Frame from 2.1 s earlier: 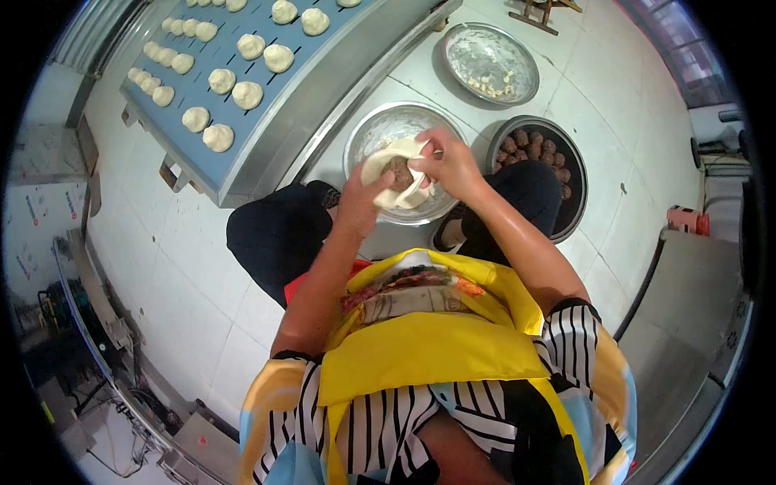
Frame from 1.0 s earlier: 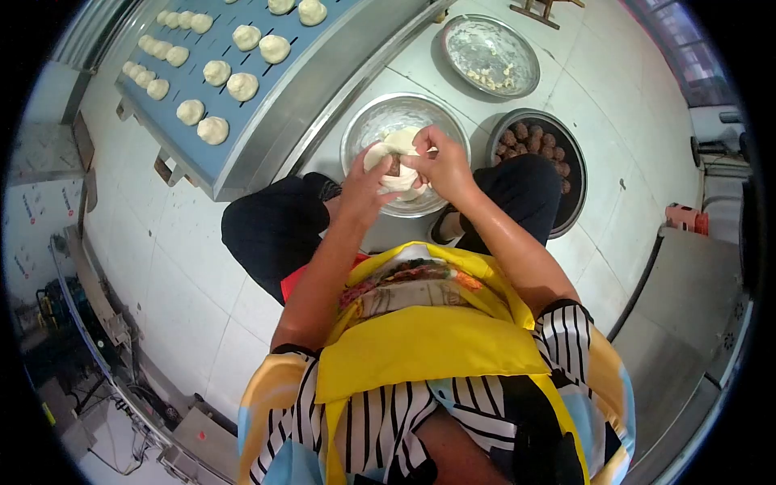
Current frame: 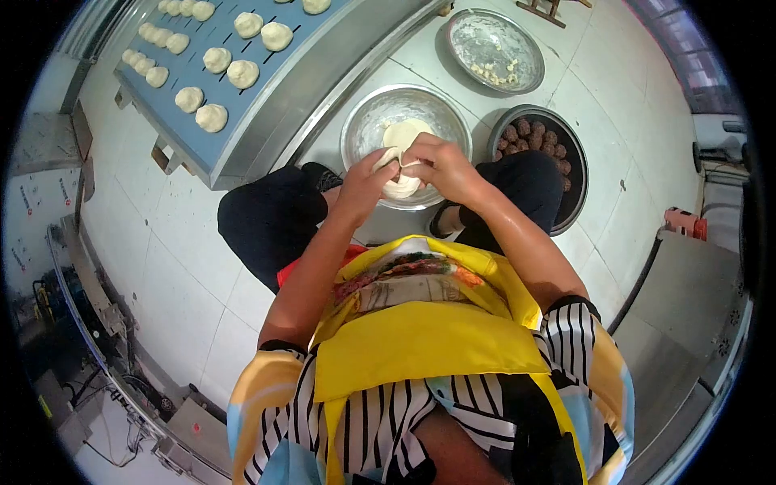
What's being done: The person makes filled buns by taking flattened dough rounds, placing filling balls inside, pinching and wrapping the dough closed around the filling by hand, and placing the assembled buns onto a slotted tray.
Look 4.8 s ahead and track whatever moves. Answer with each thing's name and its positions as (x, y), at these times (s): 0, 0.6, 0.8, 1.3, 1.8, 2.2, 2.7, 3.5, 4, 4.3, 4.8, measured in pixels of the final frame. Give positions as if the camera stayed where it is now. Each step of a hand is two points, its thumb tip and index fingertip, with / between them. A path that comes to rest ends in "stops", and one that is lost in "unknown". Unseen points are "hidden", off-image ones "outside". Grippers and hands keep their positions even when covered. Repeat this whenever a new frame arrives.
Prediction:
filled white dough bun: (398, 173) (394, 161) (396, 161) (395, 157) (392, 165) (390, 159) (389, 154) (401, 149) (398, 139) stops
left hand: (397, 164)/(396, 153) (390, 150)/(390, 136) (387, 144)/(392, 133) (357, 128)/(395, 129) (374, 120)/(397, 134) (352, 132)/(387, 125) (361, 118)/(399, 128) (372, 113)/(401, 118) (364, 102)/(403, 106) (361, 105)/(400, 112) (355, 101)/(395, 99)
right hand: (408, 174)/(407, 164) (400, 156)/(403, 147) (402, 149)/(403, 142) (401, 153)/(400, 146) (395, 164)/(396, 159) (393, 163)/(387, 139) (395, 160)/(401, 110) (386, 157)/(383, 136) (372, 151)/(376, 121) (367, 151)/(373, 116) (371, 138)/(365, 101)

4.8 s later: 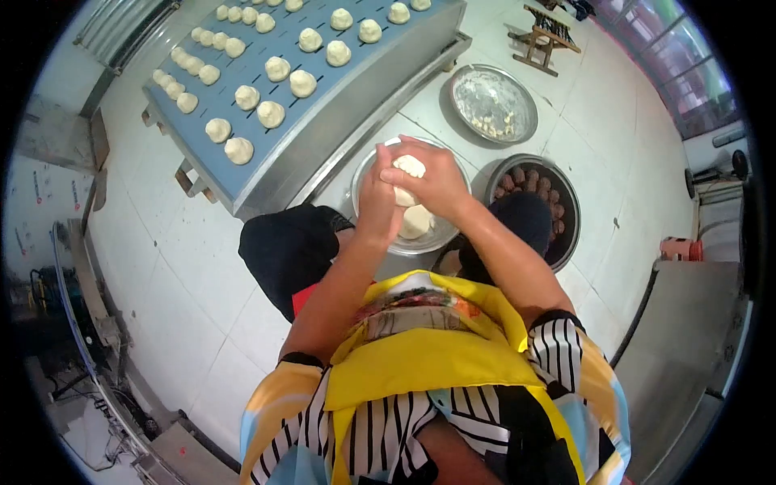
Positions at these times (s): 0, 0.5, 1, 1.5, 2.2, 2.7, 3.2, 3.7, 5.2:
filled white dough bun: (407, 176) (411, 180) (406, 191) (404, 176) (407, 184) (397, 176) (391, 171) (384, 157) (405, 174)
left hand: (377, 145)/(408, 146) (389, 149)/(412, 151) (392, 159)/(411, 162) (376, 155)/(398, 151) (380, 157)/(403, 160) (370, 154)/(387, 154) (350, 155)/(401, 150) (400, 173)/(394, 140) (362, 145)/(404, 146)
right hand: (388, 176)/(384, 146) (389, 180)/(382, 155) (387, 187)/(381, 169) (382, 180)/(378, 155) (385, 181)/(380, 163) (385, 184)/(402, 153) (402, 170)/(412, 160) (410, 134)/(413, 147) (389, 203)/(393, 147)

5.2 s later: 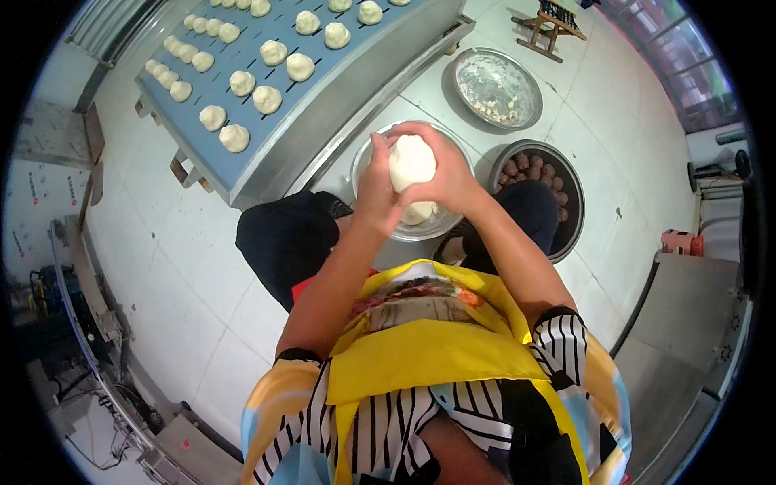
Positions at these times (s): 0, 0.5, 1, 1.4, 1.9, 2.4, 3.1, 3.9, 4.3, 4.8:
filled white dough bun: (411, 162) (415, 164) (403, 150) (403, 163) (395, 165) (392, 167) (395, 156) (386, 150) (382, 169) (413, 90)
left hand: (365, 131)/(410, 132) (385, 128)/(421, 141) (363, 120)/(413, 130) (367, 125)/(414, 139) (357, 127)/(405, 132) (361, 128)/(406, 135) (369, 127)/(401, 125) (352, 135)/(386, 124) (341, 132)/(393, 130) (348, 99)/(323, 86)
right hand: (395, 194)/(399, 134) (398, 184)/(400, 143) (384, 176)/(396, 125) (383, 186)/(391, 136) (379, 189)/(385, 136) (378, 196)/(380, 136) (378, 185)/(383, 125) (377, 184)/(375, 123) (391, 188)/(381, 144) (421, 107)/(409, 72)

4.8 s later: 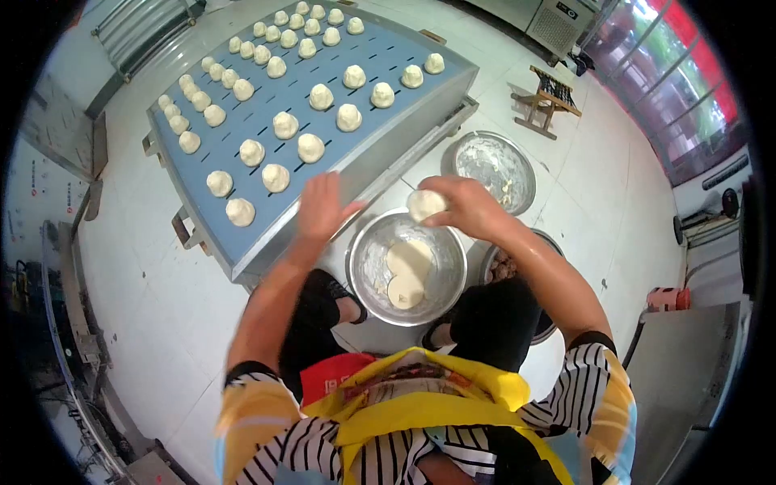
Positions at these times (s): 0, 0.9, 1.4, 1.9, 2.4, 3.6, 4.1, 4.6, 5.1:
filled white dough bun: (426, 205) (413, 62) (386, 66) (385, 68) (384, 69) stops
left hand: (361, 199)/(338, 181) (319, 212)/(300, 200) (320, 208)/(300, 203) (316, 209)/(302, 201) (316, 207)/(302, 201) (319, 204)/(303, 199) (319, 204)/(303, 198) (320, 204)/(304, 199) (316, 213)/(295, 209)
right hand: (432, 223)/(423, 186) (416, 71)/(412, 57) (391, 71)/(380, 60) (391, 72)/(378, 67) (392, 76)/(378, 69) (382, 78)/(374, 66) (385, 78)/(374, 67) (392, 32)/(396, 13) (432, 249)/(435, 241)

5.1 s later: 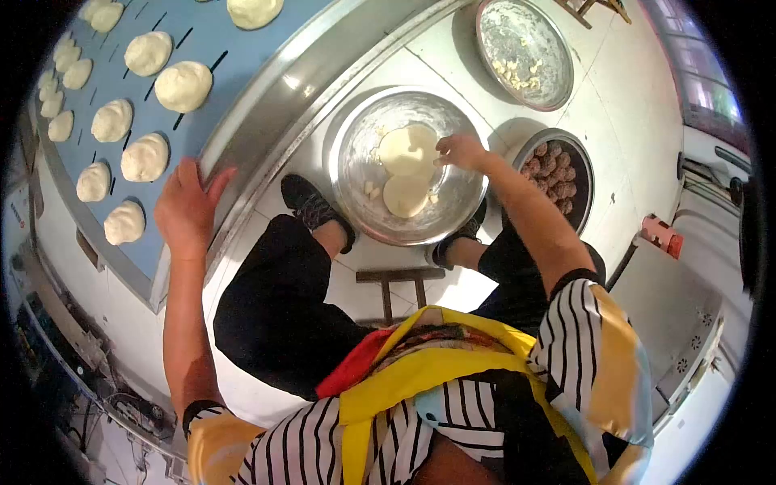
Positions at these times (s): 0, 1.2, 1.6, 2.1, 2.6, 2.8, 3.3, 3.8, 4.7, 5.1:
flat dough round wrapper: (409, 149) (466, 196) (501, 179) (461, 177) (431, 177) (439, 176) (413, 193) (456, 179) (404, 287) (409, 300)
brown filling ball: hidden hidden (516, 194) (516, 194) (516, 194) (516, 194) (508, 192) (567, 198) (415, 366) (421, 364)
left hand: (230, 169)/(192, 180) (356, 90)/(421, 99) (521, 155)/(553, 156) unknown
right hand: (436, 165)/(438, 148) (563, 215)/(539, 181) (611, 182)/(604, 177) (498, 211)/(506, 214) (501, 190)/(505, 198) (513, 201)/(510, 206) (503, 189)/(509, 194) (564, 206)/(553, 183) (463, 310)/(455, 294) (449, 338)/(456, 327)

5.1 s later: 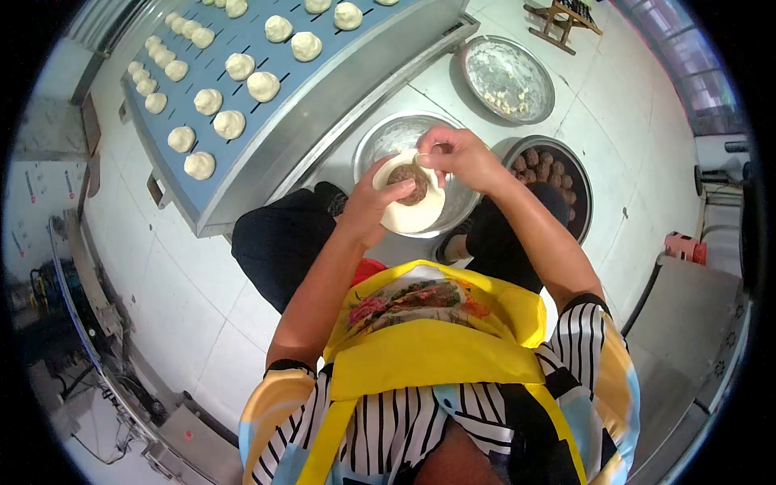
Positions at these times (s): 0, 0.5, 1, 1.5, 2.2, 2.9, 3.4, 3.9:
flat dough round wrapper: (410, 194) (411, 196) (408, 199) (402, 202) (400, 187) (401, 179) (406, 190) (408, 192)
brown filling ball: (407, 184) (412, 186) (413, 192) (407, 201) (400, 191) (399, 175) hidden hidden
left hand: (413, 183)/(410, 159) (411, 182)/(405, 161) (416, 185)/(410, 166) (406, 194)/(404, 171) (398, 176)/(392, 162) (401, 170)/(396, 157) (411, 177)/(411, 166) (405, 182)/(405, 164)
right hand: (420, 157)/(426, 156) (424, 166)/(426, 162) (424, 176)/(424, 170) (417, 186)/(419, 180) (415, 185)/(418, 178) (412, 173)/(418, 159) (416, 188)/(420, 176) (411, 188)/(414, 180)

